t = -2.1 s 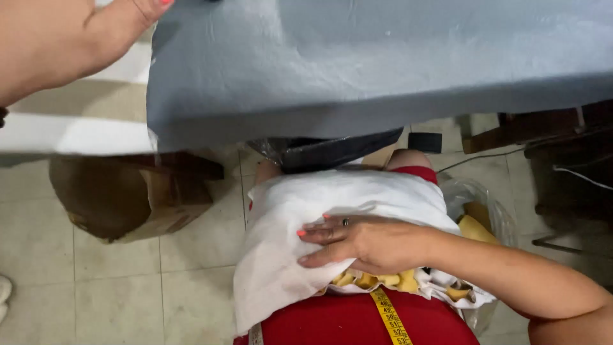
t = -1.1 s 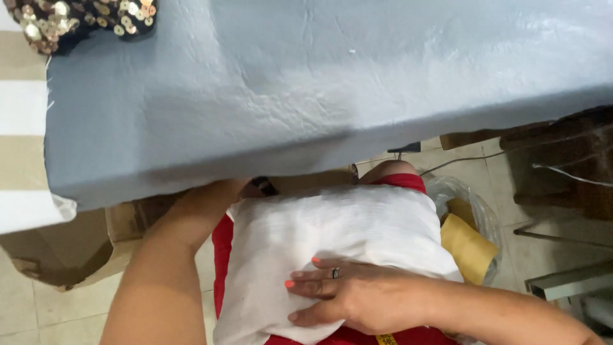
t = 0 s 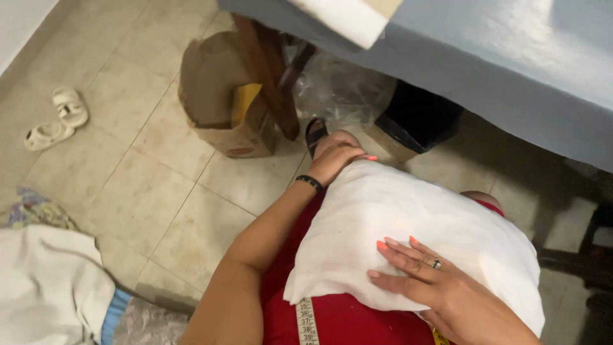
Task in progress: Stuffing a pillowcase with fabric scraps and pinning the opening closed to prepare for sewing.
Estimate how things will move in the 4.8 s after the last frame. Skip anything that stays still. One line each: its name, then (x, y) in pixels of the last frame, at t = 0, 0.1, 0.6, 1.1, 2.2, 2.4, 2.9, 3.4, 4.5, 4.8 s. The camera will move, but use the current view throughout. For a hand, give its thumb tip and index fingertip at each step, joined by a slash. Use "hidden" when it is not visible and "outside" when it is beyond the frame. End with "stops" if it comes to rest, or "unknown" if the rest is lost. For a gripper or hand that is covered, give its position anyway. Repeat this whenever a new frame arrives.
white pillowcase stuffed with scraps: (412, 240) (406, 238) (399, 245) (461, 237) (453, 179) (470, 199) (474, 221) (486, 219) (502, 213) (478, 214)
left hand: (372, 156)/(359, 166) (366, 157)/(364, 165) (347, 161)/(357, 162) unknown
right hand: (419, 296)/(370, 282) (404, 297)/(366, 281) (397, 289)/(357, 272) (393, 273)/(379, 257) (539, 286)/(538, 263) outside/(534, 306) (543, 323)/(521, 312) (549, 330)/(538, 324) (561, 305)/(562, 271) (548, 295)/(543, 247)

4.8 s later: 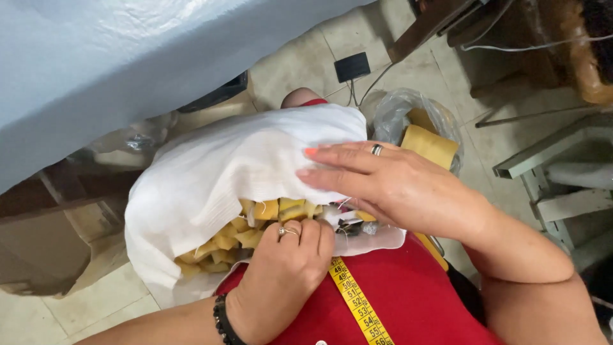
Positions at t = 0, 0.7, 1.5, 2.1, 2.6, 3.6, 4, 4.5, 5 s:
white pillowcase stuffed with scraps: (254, 192) (228, 216) (250, 226) (258, 207) (250, 197) (248, 215) (235, 216) (257, 215) (243, 221)
left hand: (316, 235)/(318, 238) (321, 241)/(319, 240) (333, 256)/(338, 251) (328, 210)/(321, 225) (336, 223)/(323, 218) (311, 211)/(345, 195) (306, 196)/(326, 196) (344, 225)/(345, 204) (352, 273)/(342, 227)
right hand: (355, 189)/(308, 172) (334, 195)/(306, 193) (345, 212)/(317, 200) (392, 204)/(374, 192) (389, 237)/(380, 231) (373, 258)/(374, 225) (356, 260)/(355, 251) (381, 254)/(368, 248) (366, 231)/(387, 212)

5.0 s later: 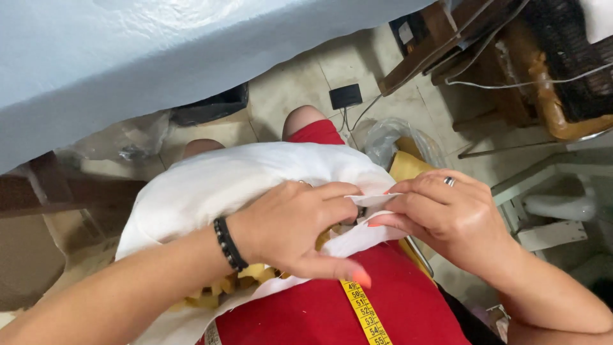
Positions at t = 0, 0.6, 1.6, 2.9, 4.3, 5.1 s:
white pillowcase stuffed with scraps: (254, 211) (266, 200) (267, 200) (265, 207) (242, 171) (244, 188)
left hand: (360, 262)/(348, 223) (350, 214)/(338, 228) (351, 217)/(339, 235) (362, 238)/(377, 219) (351, 173)/(361, 165) (353, 195)/(354, 199)
right hand: (372, 225)/(392, 207) (399, 239)/(392, 221) (400, 252)/(415, 217) (422, 229)/(412, 219) outside outside

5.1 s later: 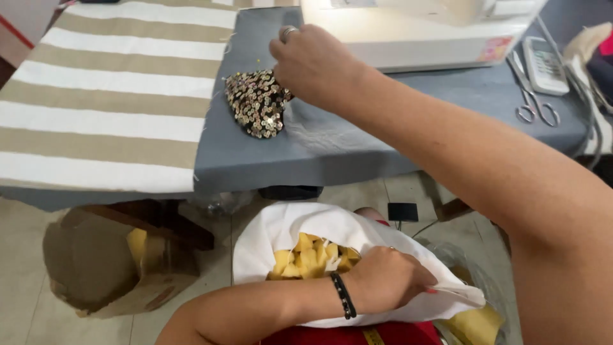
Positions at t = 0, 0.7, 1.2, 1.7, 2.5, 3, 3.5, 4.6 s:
white pillowcase stuffed with scraps: (335, 259) (347, 260) (352, 262) (358, 261) (359, 255) (350, 258) (350, 257) (352, 276)
sequined heart pincushion: (259, 101) (277, 130) stops
red-headed sewing pin: hidden (514, 330) (469, 301) stops
left hand: (426, 291)/(425, 296) (425, 280)/(437, 280) (429, 291)/(433, 285) (436, 293)/(434, 292) (442, 281)/(448, 284) (399, 342)/(378, 291) (385, 338)/(387, 294) (397, 288)/(400, 288)
right hand: (295, 85)/(303, 82) (493, 339)/(476, 321) (445, 313)/(448, 312) (444, 305)/(446, 304) (448, 308)/(480, 269) (450, 298)/(454, 269) (410, 264)/(398, 249) (428, 266)/(408, 255)

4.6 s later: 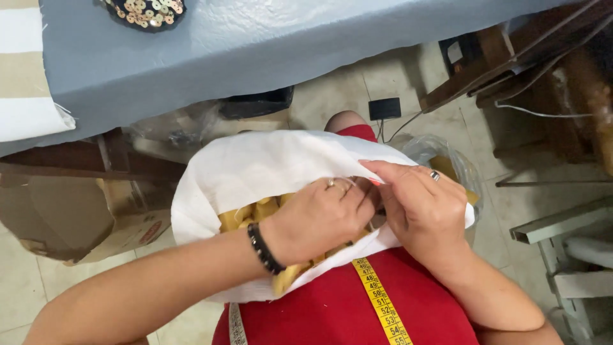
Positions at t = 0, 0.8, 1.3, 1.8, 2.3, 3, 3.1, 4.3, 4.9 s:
white pillowcase stuffed with scraps: (306, 196) (312, 195) (316, 192) (316, 190) (306, 184) (313, 190) (313, 190) (311, 183) (311, 185)
left hand: (360, 200)/(364, 199) (353, 212)/(358, 208) (363, 252)/(362, 219) (351, 220)/(353, 223) (346, 215)/(338, 214) (371, 234)/(327, 228) (372, 234)/(329, 227) (329, 201)/(327, 218) (371, 241)/(359, 196)
right hand: (393, 174)/(369, 165) (381, 180)/(361, 175) (376, 187)/(361, 180) (368, 212)/(357, 206) (394, 244)/(406, 178) (455, 226)/(467, 210) (438, 239)/(455, 203) (359, 222)/(368, 199) (373, 219)/(374, 210)

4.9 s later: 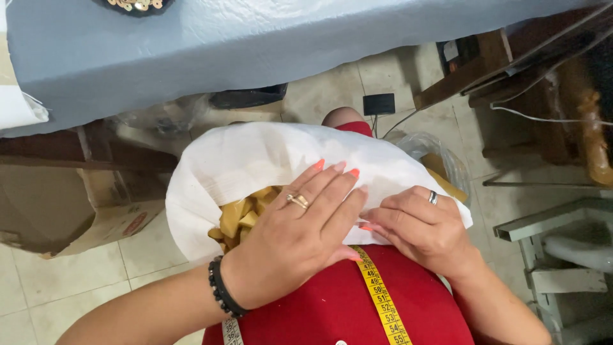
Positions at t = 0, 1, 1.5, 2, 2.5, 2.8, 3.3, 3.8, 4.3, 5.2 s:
white pillowcase stuffed with scraps: (306, 187) (300, 192) (297, 189) (283, 188) (283, 179) (298, 172) (296, 173) (307, 176) stops
sewing pin: hidden hidden hidden outside (292, 113) (351, 192) (344, 182) (353, 195) (361, 192) (346, 190)
left hand: (367, 247)/(357, 201) (341, 206)/(338, 207) (339, 192)/(331, 195) (324, 191)/(318, 195) (326, 173)/(334, 170) (332, 167)/(335, 166) (329, 170)/(330, 169) (339, 182)/(338, 186) (337, 184)/(334, 182) (339, 186)/(337, 187)
right hand: (370, 223)/(370, 213) (355, 213)/(379, 199) outside outside unknown

